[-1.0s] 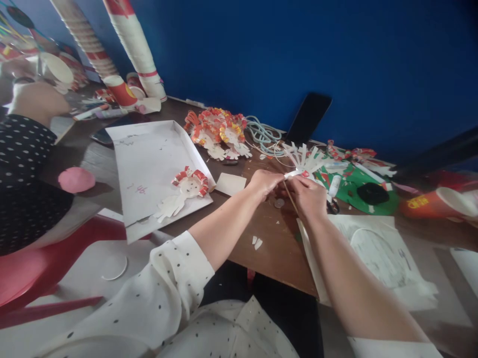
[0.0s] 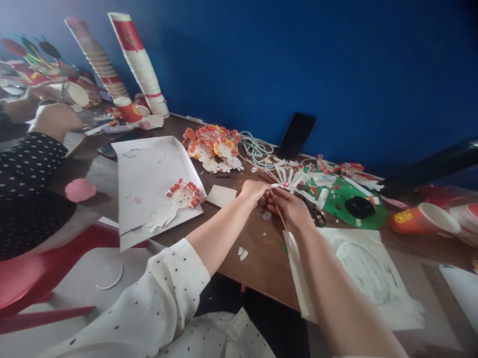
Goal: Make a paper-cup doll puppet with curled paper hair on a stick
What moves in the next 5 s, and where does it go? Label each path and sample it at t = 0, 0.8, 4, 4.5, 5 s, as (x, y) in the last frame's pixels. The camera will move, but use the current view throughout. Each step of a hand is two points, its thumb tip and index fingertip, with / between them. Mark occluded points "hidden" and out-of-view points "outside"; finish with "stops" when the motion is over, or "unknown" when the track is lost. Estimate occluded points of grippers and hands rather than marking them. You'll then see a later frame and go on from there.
thin wooden stick: (282, 216) (285, 221) (286, 224) (284, 227) (283, 229)

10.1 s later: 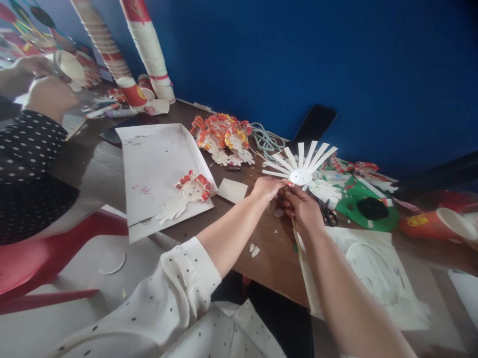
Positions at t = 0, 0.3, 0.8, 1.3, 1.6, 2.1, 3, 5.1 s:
right hand: (283, 193)/(284, 186) (285, 194)/(286, 186) (286, 193)/(285, 186) (286, 192)/(292, 186) (287, 192)/(294, 186) (287, 192)/(295, 187) (289, 193)/(291, 189) (287, 195)/(289, 190)

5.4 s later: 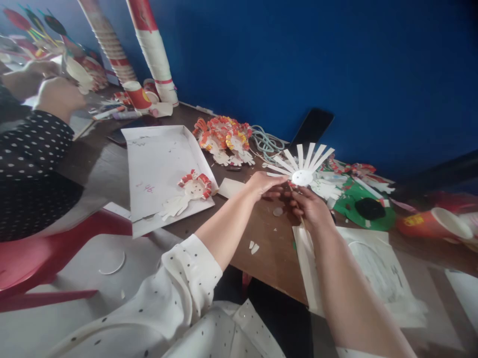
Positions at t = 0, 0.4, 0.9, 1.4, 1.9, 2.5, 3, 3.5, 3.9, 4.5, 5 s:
thin wooden stick: (303, 221) (306, 220) (297, 220) (296, 220) (297, 220) (299, 220) (298, 221) (295, 220) (293, 218) (296, 222) (302, 220)
left hand: (290, 176)/(283, 179) (274, 174)/(274, 176) (279, 181)/(279, 180) (278, 179)/(279, 179) (283, 182)/(281, 179) (280, 181)/(282, 180) (288, 180)/(284, 180) (285, 180)/(285, 182) (283, 184)/(282, 185) (281, 183)/(280, 182) (286, 182)/(285, 181)
right hand: (290, 193)/(292, 189) (292, 195)/(291, 189) (282, 192)/(277, 186) (282, 193)/(282, 183) (283, 193)/(284, 184) (284, 191)/(285, 183) (285, 193)/(285, 181) (283, 192)/(284, 181) (282, 191)/(279, 183) (282, 191)/(278, 183) (287, 191)/(284, 181)

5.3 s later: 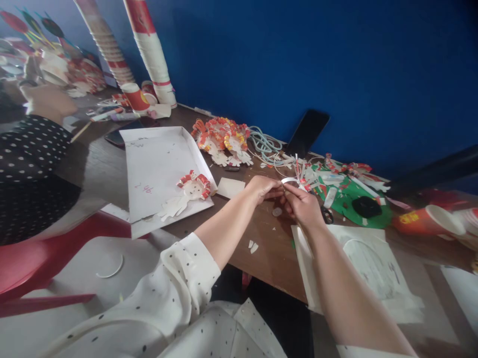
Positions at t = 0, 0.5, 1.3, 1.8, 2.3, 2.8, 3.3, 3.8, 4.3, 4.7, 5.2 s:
left hand: (283, 185)/(284, 184) (283, 184)/(279, 186) (283, 181)/(278, 182) (281, 181)/(277, 184) (283, 181)/(277, 183) (288, 181)/(284, 185) (285, 182)/(284, 185) (293, 179)/(286, 184) stops

